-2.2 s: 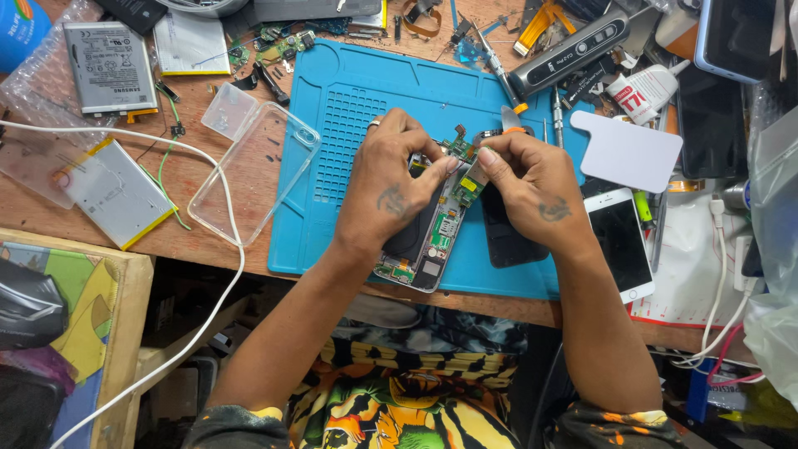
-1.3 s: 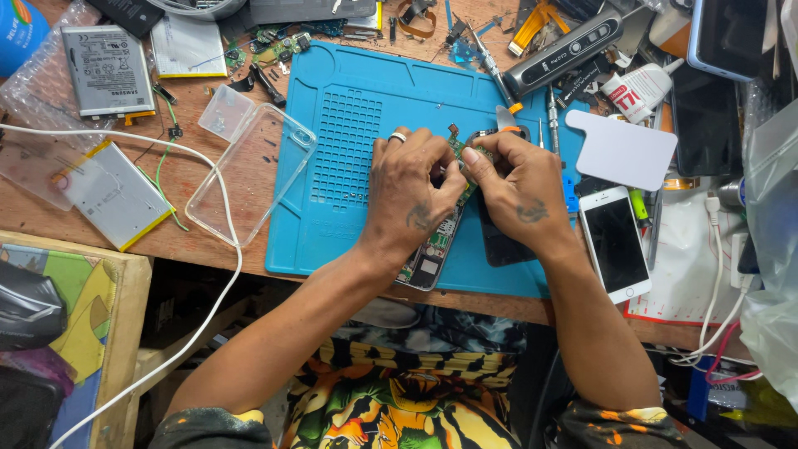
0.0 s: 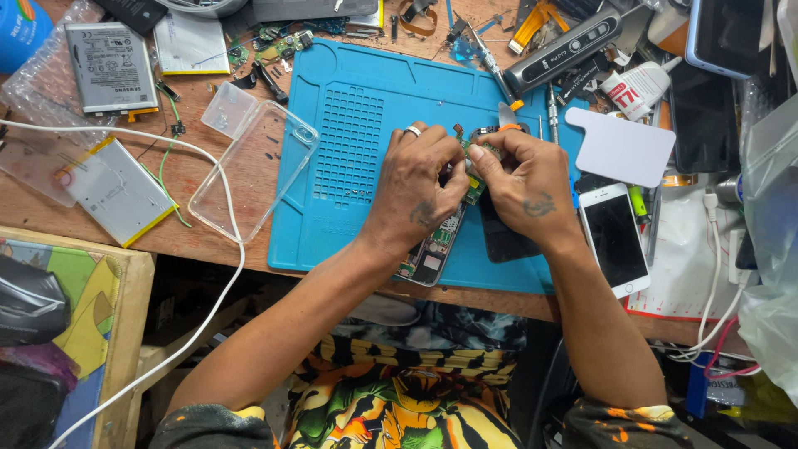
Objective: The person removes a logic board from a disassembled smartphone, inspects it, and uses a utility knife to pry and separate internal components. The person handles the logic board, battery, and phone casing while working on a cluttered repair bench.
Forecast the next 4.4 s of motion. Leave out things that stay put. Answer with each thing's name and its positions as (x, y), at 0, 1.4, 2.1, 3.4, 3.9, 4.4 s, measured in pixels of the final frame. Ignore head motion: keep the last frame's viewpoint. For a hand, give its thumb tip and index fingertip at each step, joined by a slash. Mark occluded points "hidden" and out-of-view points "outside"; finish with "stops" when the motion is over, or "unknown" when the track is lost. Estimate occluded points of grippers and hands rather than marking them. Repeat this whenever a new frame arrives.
green smartphone logic board: (470, 172) (476, 170) (522, 157) (505, 221) (458, 290) (451, 301)
left hand: (462, 165)/(451, 172) (458, 159)/(453, 158) (469, 163)/(441, 166) (451, 223)/(460, 192) (430, 312)/(421, 280) (423, 325)/(414, 292)
right hand: (473, 151)/(474, 147) (480, 147)/(478, 150) (541, 137)/(538, 128) (531, 232)/(530, 190) (484, 299)/(480, 266) (483, 308)/(473, 277)

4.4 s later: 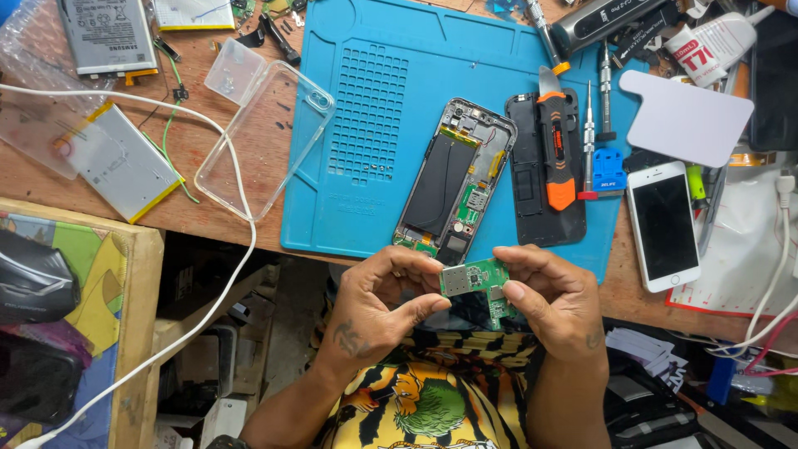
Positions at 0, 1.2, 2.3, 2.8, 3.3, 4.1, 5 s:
green smartphone logic board: (476, 279) (480, 290) (473, 291) (471, 293) (462, 289) (464, 285) (502, 298)
left hand: (445, 304)/(437, 269) (443, 311)/(437, 278) (441, 315)/(433, 280) (438, 320)/(429, 282) (431, 317)/(422, 280) (431, 311)/(424, 275) (487, 319)/(472, 287)
right hand: (510, 288)/(502, 253) (515, 304)/(509, 271) (509, 302)/(499, 268) (504, 333)/(491, 316) (497, 250)/(504, 240) (463, 335)/(470, 318) (521, 316)/(526, 283)

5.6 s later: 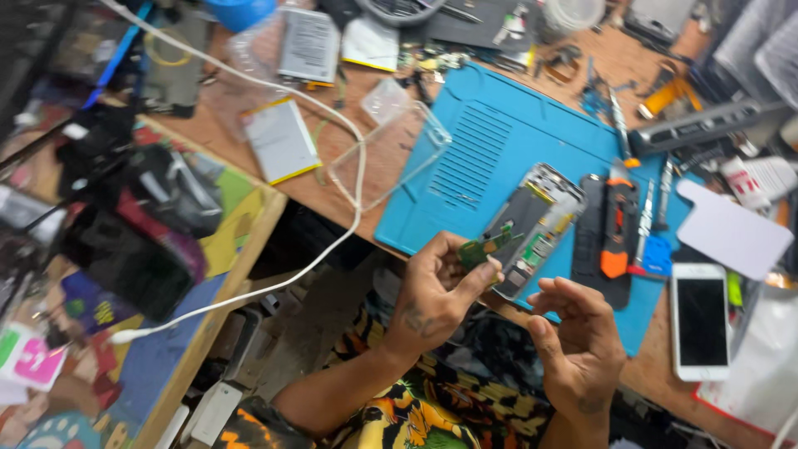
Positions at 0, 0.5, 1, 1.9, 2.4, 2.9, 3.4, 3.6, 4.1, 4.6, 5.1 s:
green smartphone logic board: (484, 249) (468, 222) (467, 219) (476, 221) (476, 223) (474, 226) (465, 221) (461, 224) (485, 224) (515, 223) (529, 239)
left hand: (492, 269)/(484, 260) (473, 242)/(461, 229) (464, 240)/(459, 234) (471, 243)/(469, 235) (469, 243)/(465, 236) (465, 245)/(465, 236) (461, 243)/(457, 232) (459, 245)/(455, 232) (486, 246)/(495, 220) (530, 251)/(531, 224) (534, 266)/(542, 234)
right hand: (533, 318)/(560, 283) (508, 282)/(531, 251) (480, 252)/(487, 233) (484, 247)/(492, 237) (482, 246)/(488, 237) (479, 253)/(485, 241) (462, 257)/(479, 235) (466, 255)/(480, 234) (487, 250)/(505, 229) (535, 253)/(556, 237) (538, 265)/(556, 247)

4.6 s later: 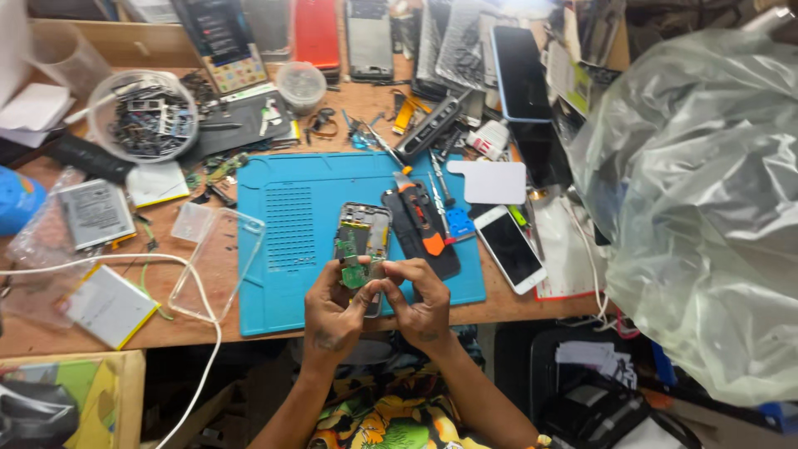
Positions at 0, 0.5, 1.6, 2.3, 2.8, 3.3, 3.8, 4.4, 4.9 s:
green smartphone logic board: (353, 268) (370, 275) (363, 291) (350, 291) (332, 284) (320, 284) (334, 285) (352, 292) (346, 291)
left hand: (376, 283)/(368, 261) (384, 294)/(379, 265) (381, 304)/(369, 280) (365, 305)/(353, 282) (349, 298)/(336, 276) (336, 294)/(327, 275) (340, 295)/(341, 275) (358, 302)/(359, 286) (351, 297)/(353, 283)
right hand: (382, 282)/(387, 263) (387, 291)/(392, 270) (381, 298)/(379, 281) (427, 264)/(429, 244) (443, 242)/(446, 225) (408, 259)/(409, 242) (356, 302)/(360, 277) (367, 295)/(379, 284) (362, 295)/(371, 273)

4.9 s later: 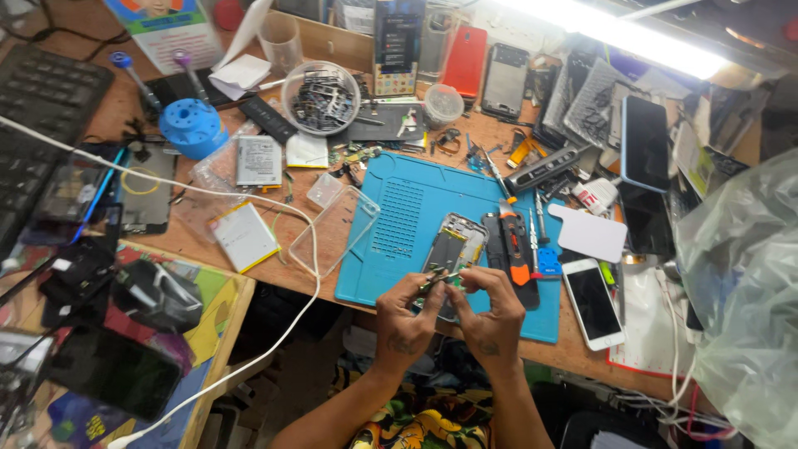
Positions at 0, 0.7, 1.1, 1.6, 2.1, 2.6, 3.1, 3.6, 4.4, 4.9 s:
green smartphone logic board: (436, 279) (413, 274) (445, 285) (450, 282) (452, 285) (447, 292) (444, 298) (433, 286) (498, 321) (494, 305)
left hand: (441, 285)/(444, 274) (420, 281)/(424, 271) (441, 291)/(450, 278) (433, 293)/(438, 258) (435, 295)/(439, 268) (434, 302)/(440, 271) (439, 297)/(440, 275) (432, 286)/(430, 264) (499, 326)/(495, 301) (495, 310)/(487, 283)
right hand: (448, 287)/(463, 270) (535, 303)/(547, 296) (474, 321)/(486, 290) (470, 303)/(477, 298) (471, 306)/(482, 296) (462, 318)/(474, 306) (459, 319)/(468, 307) (478, 314)/(488, 297) (533, 321)/(544, 305) (551, 331)/(561, 317)

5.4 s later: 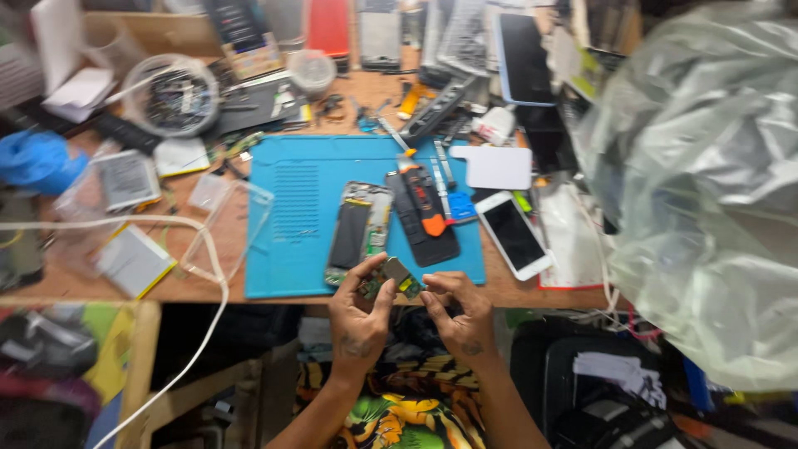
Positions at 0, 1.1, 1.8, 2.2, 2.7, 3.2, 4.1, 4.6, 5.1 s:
green smartphone logic board: (394, 277) (196, 342) (168, 327) (171, 319) (176, 311) (200, 293) (193, 294) (209, 297) (212, 301)
left hand: (393, 282)/(385, 255) (195, 348)/(183, 321) (164, 333)/(148, 312) (171, 321)/(160, 300) (180, 314)/(173, 285) (184, 301)/(195, 289) (176, 300)/(185, 291) (196, 308)/(198, 294) (200, 307)/(199, 300)
right hand: (424, 294)/(428, 277) (228, 351)/(217, 319) (197, 340)/(183, 304) (196, 323)/(186, 297) (198, 310)/(197, 289) (218, 299)/(210, 271) (211, 301)/(204, 277) (232, 299)/(226, 281) (239, 300)/(234, 282)

